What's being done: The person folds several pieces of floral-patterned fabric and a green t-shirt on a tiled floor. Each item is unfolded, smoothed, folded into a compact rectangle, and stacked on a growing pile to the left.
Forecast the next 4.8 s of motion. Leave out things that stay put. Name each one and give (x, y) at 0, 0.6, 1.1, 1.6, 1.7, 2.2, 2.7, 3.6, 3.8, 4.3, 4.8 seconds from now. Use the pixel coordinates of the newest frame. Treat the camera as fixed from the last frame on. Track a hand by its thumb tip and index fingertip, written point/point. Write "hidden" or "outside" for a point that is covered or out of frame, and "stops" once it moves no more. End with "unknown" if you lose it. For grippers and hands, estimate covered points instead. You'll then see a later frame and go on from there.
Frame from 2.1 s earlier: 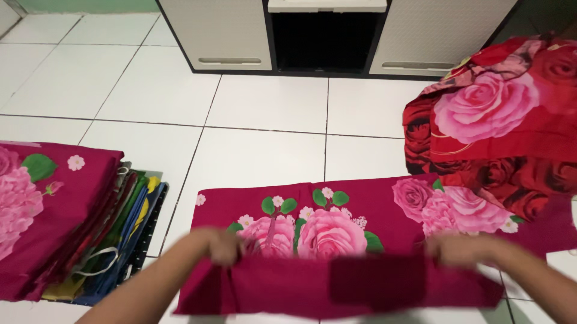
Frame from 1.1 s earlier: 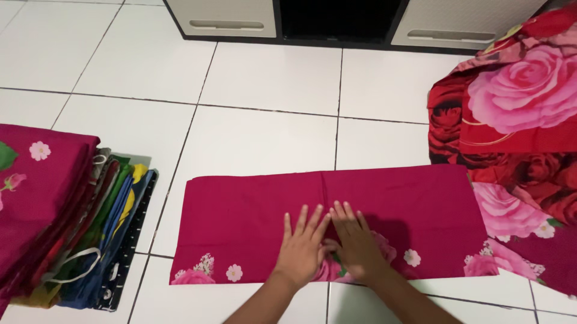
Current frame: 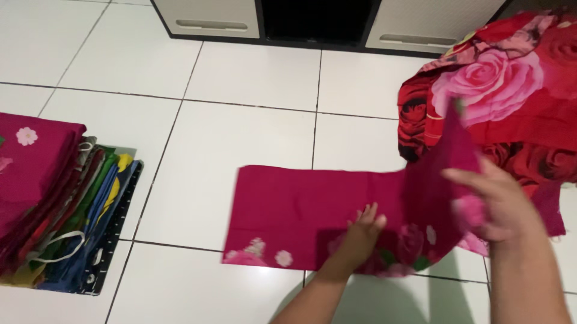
magenta floral pillowcase: (361, 216) (320, 221) (326, 228) (302, 216) (287, 205) (126, 164) (57, 166) (57, 179) (60, 174) (34, 176) (34, 176)
left hand: (384, 220)/(374, 203) (254, 211)/(253, 200) (258, 223)/(241, 213) (232, 203)/(232, 190) (214, 191)/(216, 176) outside outside outside outside outside (177, 99)/(173, 60)
right hand: (449, 176)/(447, 156) (296, 232)/(303, 207) (368, 221)/(389, 207) (349, 206)/(348, 197) (334, 196)/(333, 183) (138, 158)/(150, 137) (4, 180)/(40, 158) outside outside (22, 155)/(28, 115) (206, 118)/(216, 65)

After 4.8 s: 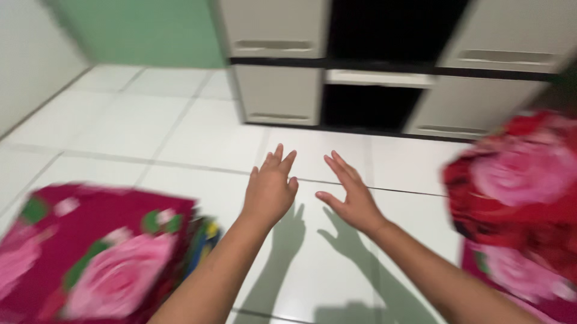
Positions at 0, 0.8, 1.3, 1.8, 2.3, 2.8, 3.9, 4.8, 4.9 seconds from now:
red ruffled rose-print pillowcase: (518, 180) (518, 180) outside outside (490, 262) (471, 263) (387, 213) (373, 245) (375, 254)
red ruffled rose-print pillowcase: hidden hidden hidden hidden hidden outside (507, 297) outside outside
left hand: (293, 182)/(292, 154) (560, 240)/(546, 220) outside/(573, 217) (548, 232)/(553, 215) (398, 306)/(389, 280) (373, 269)/(380, 257) (384, 251)/(384, 221) (362, 314)/(362, 314) (366, 323)/(360, 323)
right hand: (318, 196)/(326, 158) outside outside (574, 259)/outside outside/(525, 310) outside (500, 272)/(519, 271) outside outside

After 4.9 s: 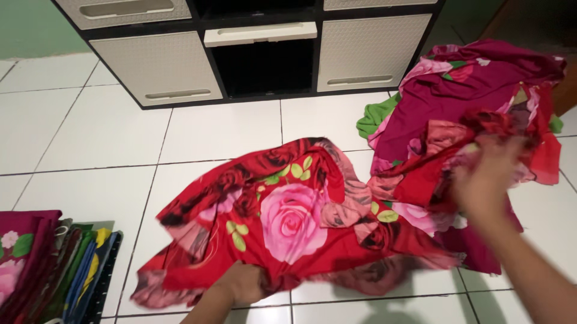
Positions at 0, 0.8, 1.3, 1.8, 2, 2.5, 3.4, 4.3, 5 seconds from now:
red ruffled rose-print pillowcase: (275, 221) (284, 250) (273, 207) (272, 221) (290, 253) (287, 248) (285, 242) (247, 249) (234, 250)
red ruffled rose-print pillowcase: (455, 167) (462, 187) stops
left hand: (266, 290)/(262, 292) (218, 258)/(191, 241) (211, 239)/(191, 209) (219, 304)/(219, 289) (242, 303)/(239, 305) (209, 216)/(195, 197) (186, 245)/(175, 229) (302, 232)/(302, 231) (286, 248)/(290, 247)
right hand: (462, 174)/(477, 153) (382, 219)/(382, 220) (362, 199)/(367, 182) (375, 283)/(372, 282) (415, 310)/(408, 308) (370, 224)/(373, 204) (406, 236)/(439, 240) (325, 257)/(327, 237) (299, 281)/(308, 255)

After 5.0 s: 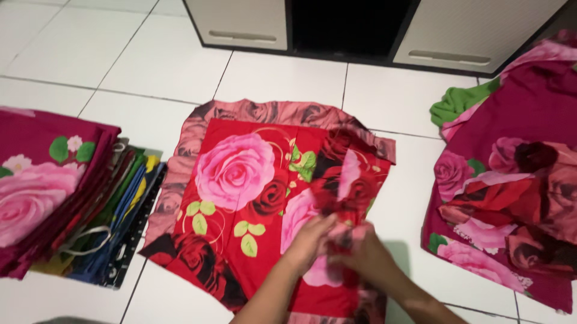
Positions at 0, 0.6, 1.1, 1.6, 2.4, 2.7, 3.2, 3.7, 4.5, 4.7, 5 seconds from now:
red ruffled rose-print pillowcase: (275, 212) (317, 218) (318, 217) (322, 214) (323, 236) (333, 214) (321, 198) (319, 203) (317, 227) (313, 227) (312, 232)
left hand: (329, 222)/(331, 223) (234, 320)/(273, 293) (230, 297)/(261, 277) (218, 295)/(228, 286) (178, 226)/(184, 215) (193, 161)/(204, 152) (276, 199)/(271, 174) (283, 198)/(285, 179) (351, 216)/(361, 219) (348, 225)/(342, 210) (326, 231)/(309, 200)
right hand: (336, 258)/(349, 235) (438, 295)/(439, 266) (363, 218)/(369, 206) (409, 289)/(397, 262) (476, 251)/(456, 236) (455, 186)/(460, 176) (384, 205)/(394, 182) (449, 238)/(484, 249) (348, 274)/(357, 233) (378, 252)/(379, 245) (412, 241)/(432, 240)

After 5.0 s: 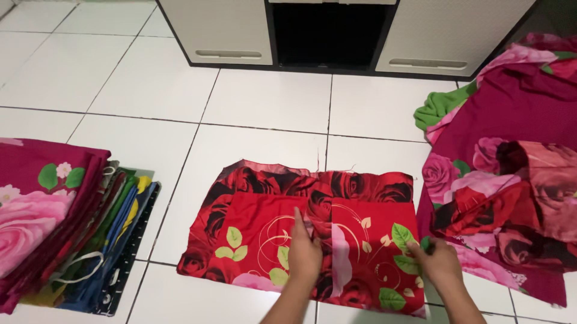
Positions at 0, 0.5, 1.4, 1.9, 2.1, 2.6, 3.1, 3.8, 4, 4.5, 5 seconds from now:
red ruffled rose-print pillowcase: (307, 238) (338, 233) (331, 229) (333, 238) (333, 239) (337, 235) (276, 163) (64, 157) (71, 173) (62, 179) (62, 179)
left hand: (321, 237)/(301, 206) (376, 239)/(358, 216) (280, 222)/(278, 205) (307, 249)/(290, 228) (293, 246)/(275, 227) (295, 238)/(290, 229) (200, 185)/(195, 158) outside outside outside (106, 153)/(72, 129)
right hand: (408, 242)/(427, 240) (428, 230)/(425, 213) (368, 217)/(383, 201) (334, 237)/(344, 213) (340, 240)/(348, 214) (361, 258)/(373, 236) (292, 170)/(289, 129) (3, 134)/outside (43, 153)/(36, 120) (63, 154)/(75, 129) (214, 141)/(225, 113)

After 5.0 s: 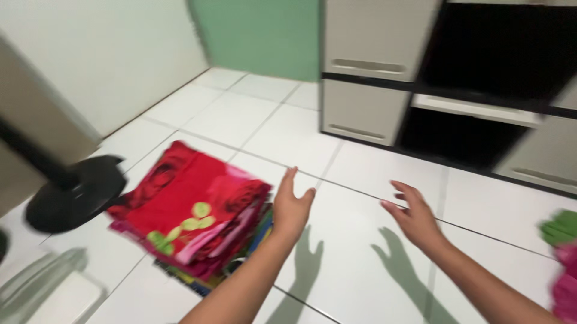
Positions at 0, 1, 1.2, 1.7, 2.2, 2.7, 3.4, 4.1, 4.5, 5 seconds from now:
red ruffled rose-print pillowcase: hidden outside outside outside outside outside (539, 323) (497, 314) (472, 311) outside
left hand: (313, 191)/(294, 170) outside outside (461, 219)/(461, 221) (371, 271)/(358, 257) outside/(414, 290) outside outside outside/(327, 323) (314, 291)/(316, 293)
right hand: (384, 203)/(393, 183) outside outside outside outside outside outside outside outside outside

